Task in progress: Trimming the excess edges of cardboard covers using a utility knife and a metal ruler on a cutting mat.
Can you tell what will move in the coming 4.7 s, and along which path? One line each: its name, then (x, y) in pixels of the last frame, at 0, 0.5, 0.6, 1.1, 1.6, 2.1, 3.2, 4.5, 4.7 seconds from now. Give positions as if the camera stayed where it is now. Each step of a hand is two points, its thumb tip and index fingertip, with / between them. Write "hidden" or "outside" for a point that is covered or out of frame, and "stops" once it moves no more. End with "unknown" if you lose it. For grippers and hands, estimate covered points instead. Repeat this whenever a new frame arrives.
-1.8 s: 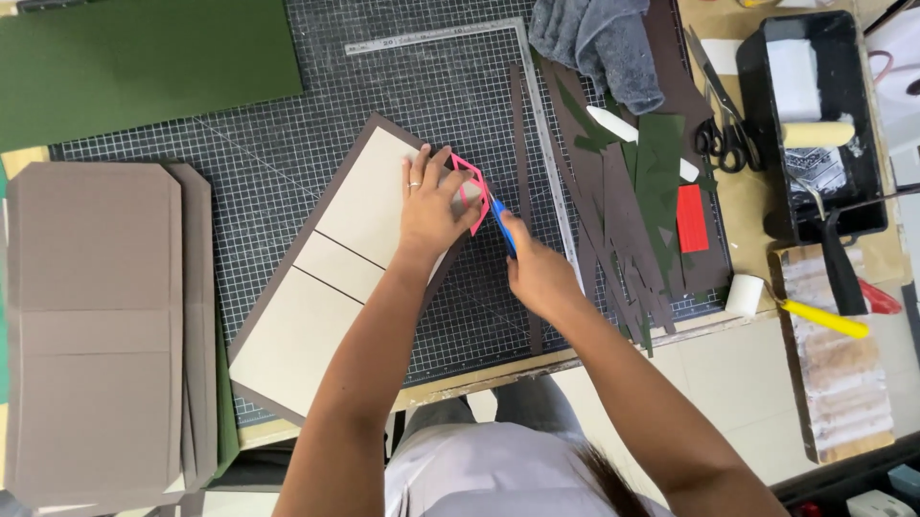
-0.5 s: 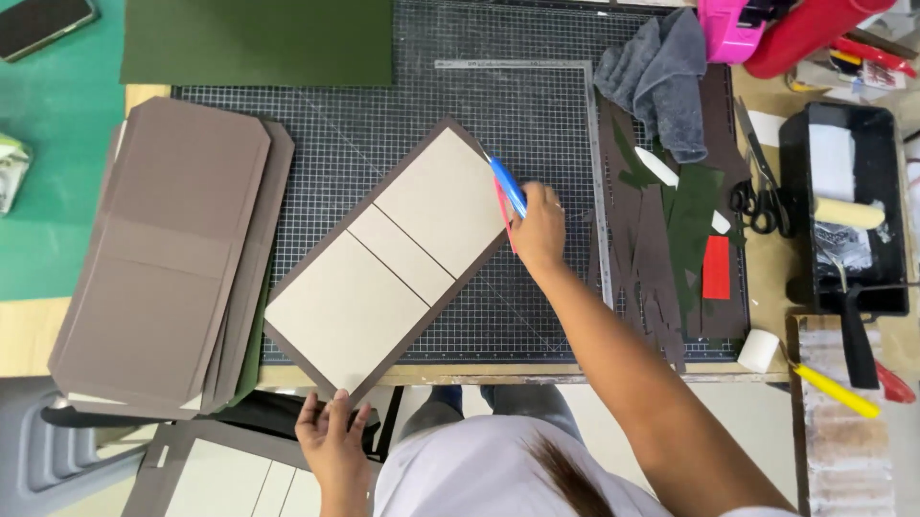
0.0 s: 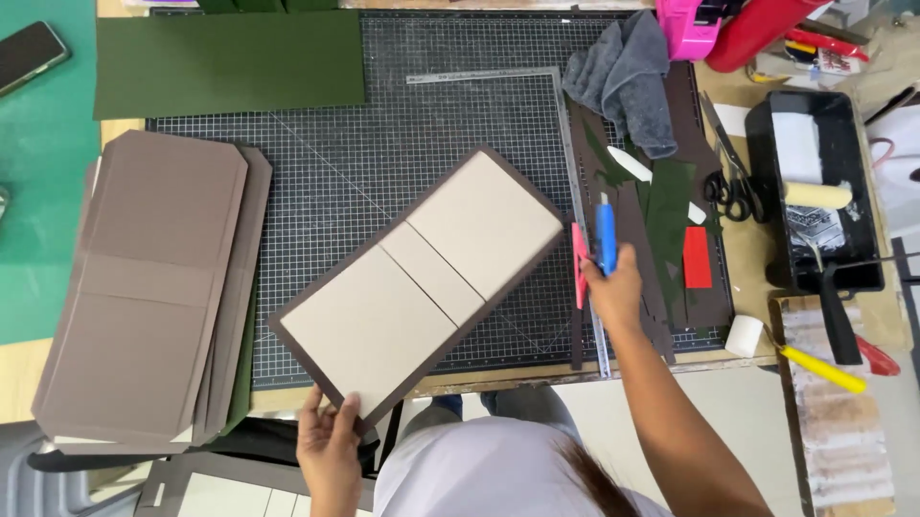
blue utility knife: (605, 234) (548, 244) (533, 239) (518, 242) (545, 281) (542, 302) (577, 282) (559, 253) (538, 233)
pink corner template: (579, 264) (528, 276) (516, 269) (501, 268) (500, 270) (500, 270) (500, 270) (544, 284) (528, 266)
brown cover with cream boards: (431, 276) (371, 267) (371, 266) (369, 267) (370, 266) (368, 265) (368, 269) (398, 302) (405, 297)
left hand: (346, 397)/(320, 379) (219, 256)/(195, 227) (270, 236)/(239, 205) (509, 288)/(500, 253) (508, 282)/(499, 253) (506, 281)/(499, 253) (425, 314)/(396, 285) (372, 280)/(372, 255) (382, 252)/(371, 207)
right hand: (585, 261)/(598, 253) (536, 271)/(550, 256) (523, 266)/(537, 247) (514, 267)/(524, 250) (543, 305)/(551, 270) (540, 324)/(534, 283) (572, 306)/(588, 281) (548, 278)/(565, 260) (537, 258)/(549, 239)

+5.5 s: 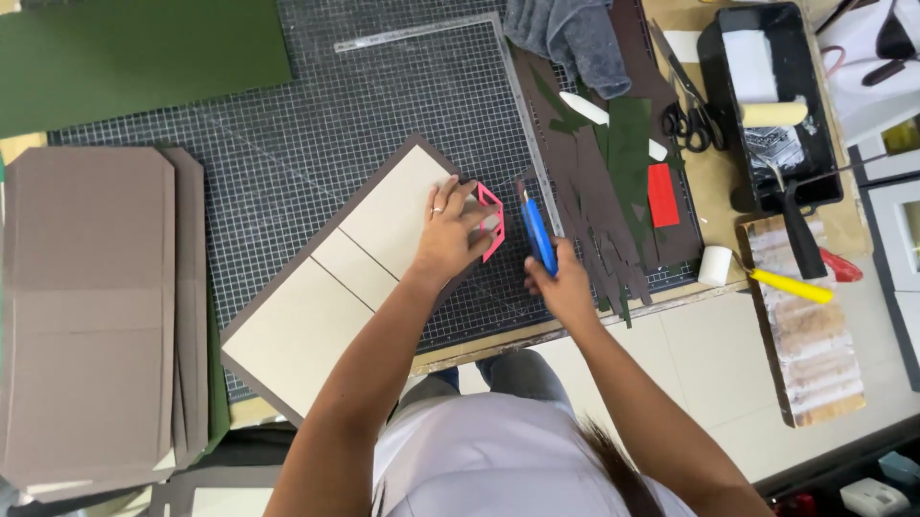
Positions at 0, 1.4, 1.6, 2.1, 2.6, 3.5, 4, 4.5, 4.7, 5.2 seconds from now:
blue utility knife: (538, 234) (572, 282) (562, 245) (502, 199) (545, 223) (489, 239) (509, 290) (497, 286) (502, 307) (557, 321)
pink corner template: (490, 220) (490, 226) (490, 226) (491, 231) (513, 257) (464, 262) stops
brown cover with cream boards: (356, 270) (356, 276) (368, 286) (370, 283) (340, 260) (327, 247) stops
left hand: (491, 239)/(495, 209) (481, 257)/(480, 221) (376, 336)/(353, 312) (306, 405)/(284, 401) (180, 278)/(165, 274) (476, 273)/(463, 238) stops
right hand: (525, 258)/(542, 238) (563, 307)/(577, 263) (550, 268)/(573, 258) (504, 223)/(515, 210) (525, 246)/(541, 233) (477, 262)/(492, 245) (506, 316)/(507, 271) (507, 320)/(499, 279) (515, 345)/(504, 300) (564, 351)/(562, 306)

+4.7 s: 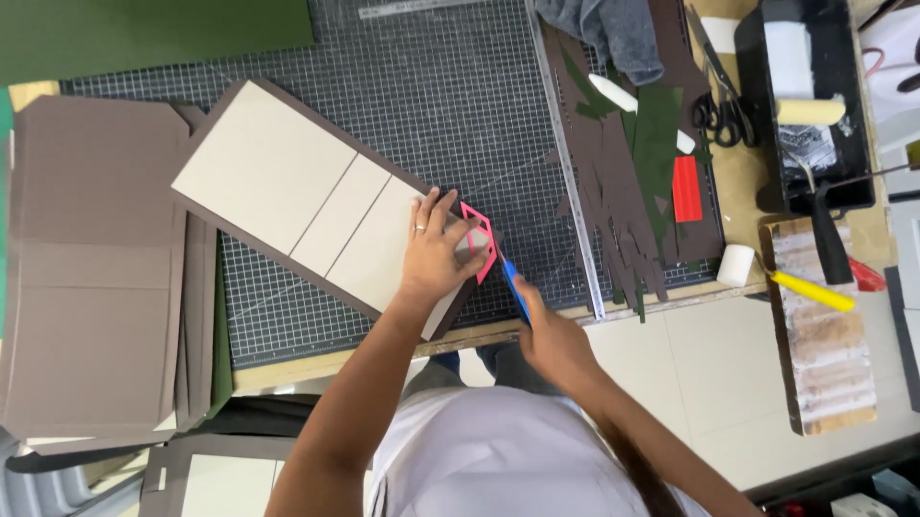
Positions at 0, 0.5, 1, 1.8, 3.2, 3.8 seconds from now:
blue utility knife: (516, 290) (572, 308) (508, 248) (512, 249) (636, 262) (621, 271)
pink corner template: (480, 241) (479, 240) (534, 235) (527, 246) (632, 207) (632, 207)
brown cover with cream boards: (339, 215) (339, 214) (337, 224) (172, 277) hidden hidden
brown cover with cream boards: (264, 485) (264, 485) (264, 485) (264, 485) (273, 502) (270, 504)
left hand: (487, 253)/(478, 219) (488, 253)/(481, 219) (432, 321)/(424, 301) (105, 408)/(73, 407) outside (364, 516)/outside
right hand: (527, 329)/(518, 283) (577, 338)/(577, 293) (510, 265)/(517, 240) (518, 265)/(523, 248) (615, 277)/(644, 282) (602, 287)/(624, 288)

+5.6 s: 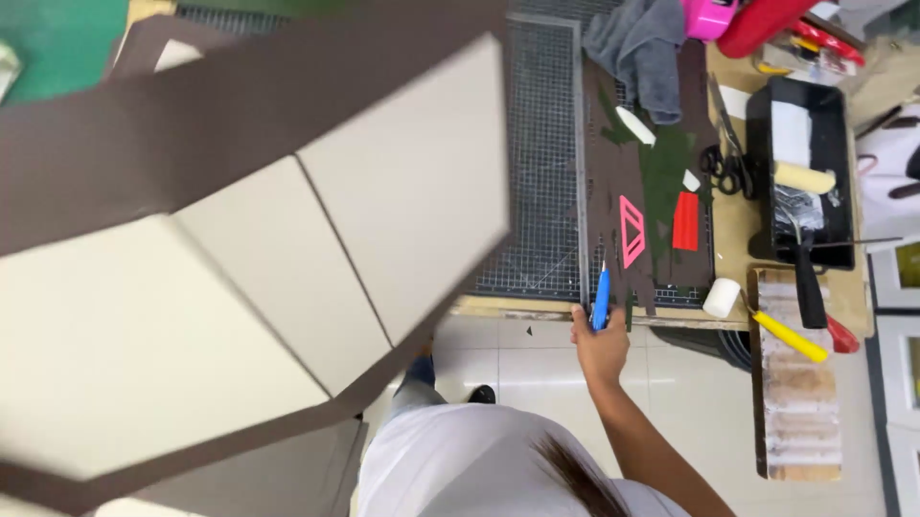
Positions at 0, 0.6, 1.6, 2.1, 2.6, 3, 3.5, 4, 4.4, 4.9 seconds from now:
blue utility knife: (601, 297) (604, 302) (547, 321) (548, 319) (572, 316) (585, 317) (575, 315) (581, 314) (547, 260) (583, 194)
brown cover with cream boards: (280, 273) (396, 181) stops
L-shaped metal ruler: (581, 136) (583, 124) (529, 124) (531, 116) (537, 110) (536, 111) (542, 113) (526, 122) stops
thin brown paper strip: hidden (537, 165) (537, 165) (537, 165) (549, 182) (564, 206) (563, 211) (563, 211) (563, 211) (584, 247)
left hand: (94, 308)/(64, 307) (264, 133)/(227, 94) (526, 203)/(529, 160) (540, 193)/(534, 155) (542, 179)/(546, 150) (583, 220)/(582, 190) (525, 241)/(546, 223) (524, 216)/(525, 161) (521, 215)/(531, 167) (529, 219)/(525, 161)
right hand: (574, 310)/(594, 312) (566, 311)/(576, 311) (517, 335)/(528, 321) (518, 333)/(531, 330) (532, 329)/(547, 327) (543, 325)/(561, 328) (539, 324)/(554, 327) (552, 318)/(571, 326) (541, 265)/(553, 254) (566, 214)/(593, 184)

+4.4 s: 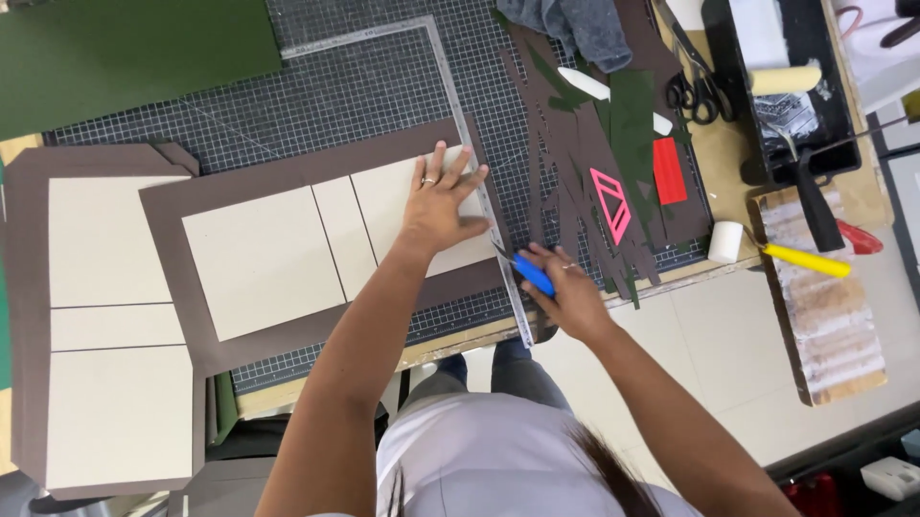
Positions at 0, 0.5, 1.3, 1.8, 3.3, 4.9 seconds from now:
blue utility knife: (530, 273) (548, 190) (482, 156) (517, 271) (524, 317) (546, 300)
brown cover with cream boards: (345, 237) (345, 237) (345, 237) (345, 237) (348, 222) (157, 323)
thin brown paper strip: (535, 213) (566, 246) (567, 232) hidden hidden hidden
left hand: (491, 226)/(485, 168) (500, 230)/(477, 165) (491, 233)/(472, 170) (491, 231)/(472, 170) (237, 322)/(218, 333) (236, 141)/(202, 105)
right hand: (526, 281)/(535, 264) (536, 218)/(555, 174) (488, 187)/(483, 146) (524, 307)/(519, 267) (514, 343)/(531, 331) (526, 332)/(534, 320)

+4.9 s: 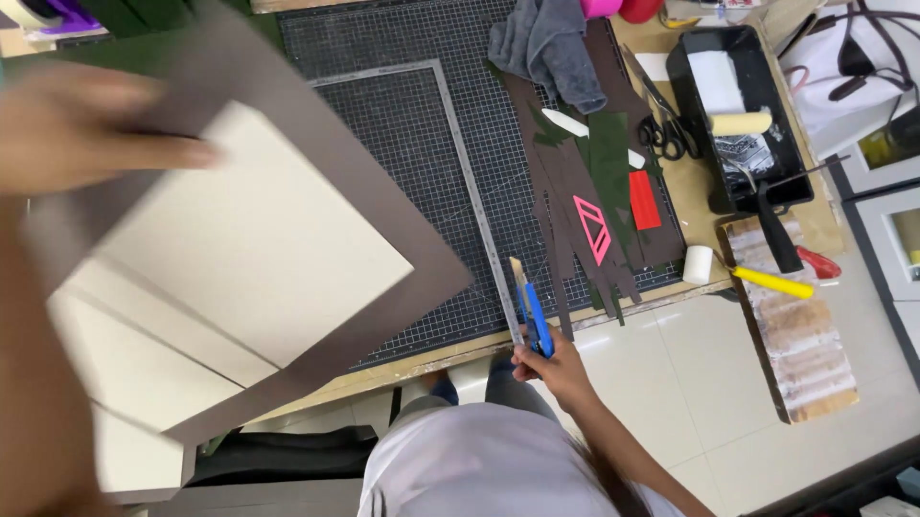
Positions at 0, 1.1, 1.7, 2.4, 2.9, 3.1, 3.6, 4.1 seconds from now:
blue utility knife: (535, 316) (510, 335) (513, 339) (470, 179) (456, 167) (460, 183) (526, 348) (541, 242)
brown cover with cream boards: (170, 323) (331, 240) stops
L-shaped metal ruler: (466, 165) (451, 169) stops
thin brown paper strip: hidden hidden hidden hidden hidden hidden (474, 204) (529, 201)
left hand: (258, 158)/(228, 130) (471, 221)/(455, 179) (474, 221)/(455, 181) (471, 232)/(450, 182) stops
right hand: (516, 346)/(523, 335) (505, 362)/(512, 334) (504, 359)/(511, 339) (466, 206)/(473, 164) (459, 194)/(457, 154) (467, 215)/(462, 176) (533, 378)/(526, 335) (541, 273)/(548, 232)

